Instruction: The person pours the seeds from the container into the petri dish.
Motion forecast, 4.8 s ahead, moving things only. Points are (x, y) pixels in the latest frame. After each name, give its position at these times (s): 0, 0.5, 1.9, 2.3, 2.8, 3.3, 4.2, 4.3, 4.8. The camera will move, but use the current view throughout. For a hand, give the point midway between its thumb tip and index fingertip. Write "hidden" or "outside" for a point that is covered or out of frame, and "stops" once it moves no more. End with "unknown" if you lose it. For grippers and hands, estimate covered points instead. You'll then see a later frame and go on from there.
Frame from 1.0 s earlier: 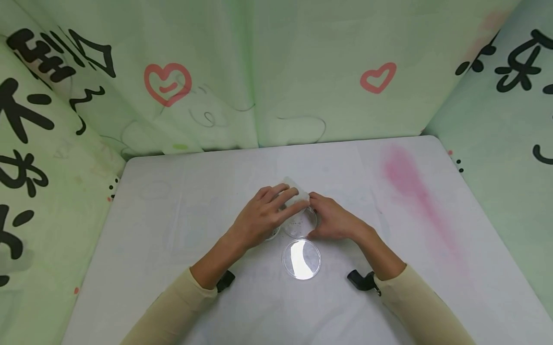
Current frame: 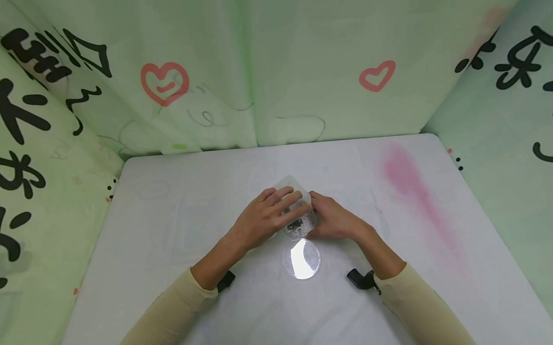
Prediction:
clear square plastic container: (290, 196) (291, 195) (280, 188) (275, 180) (273, 180) stops
left hand: (304, 208) (304, 209) (282, 185) (278, 177) (276, 178) (272, 180) (292, 201) (300, 215) (314, 259)

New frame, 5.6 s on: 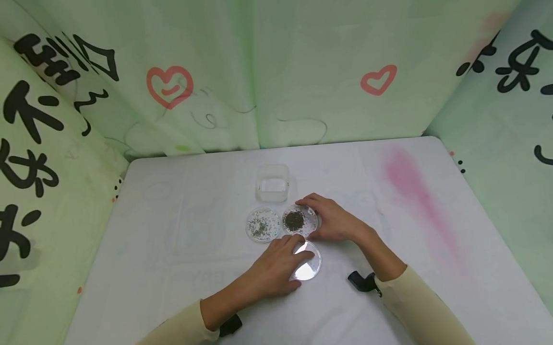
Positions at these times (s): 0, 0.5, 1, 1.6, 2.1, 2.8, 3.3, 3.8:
clear round petri dish lid: (302, 260) (301, 261) (303, 262) (297, 247) (299, 224) stops
left hand: (313, 265) (312, 267) (311, 268) (307, 253) (308, 229) (309, 224) stops

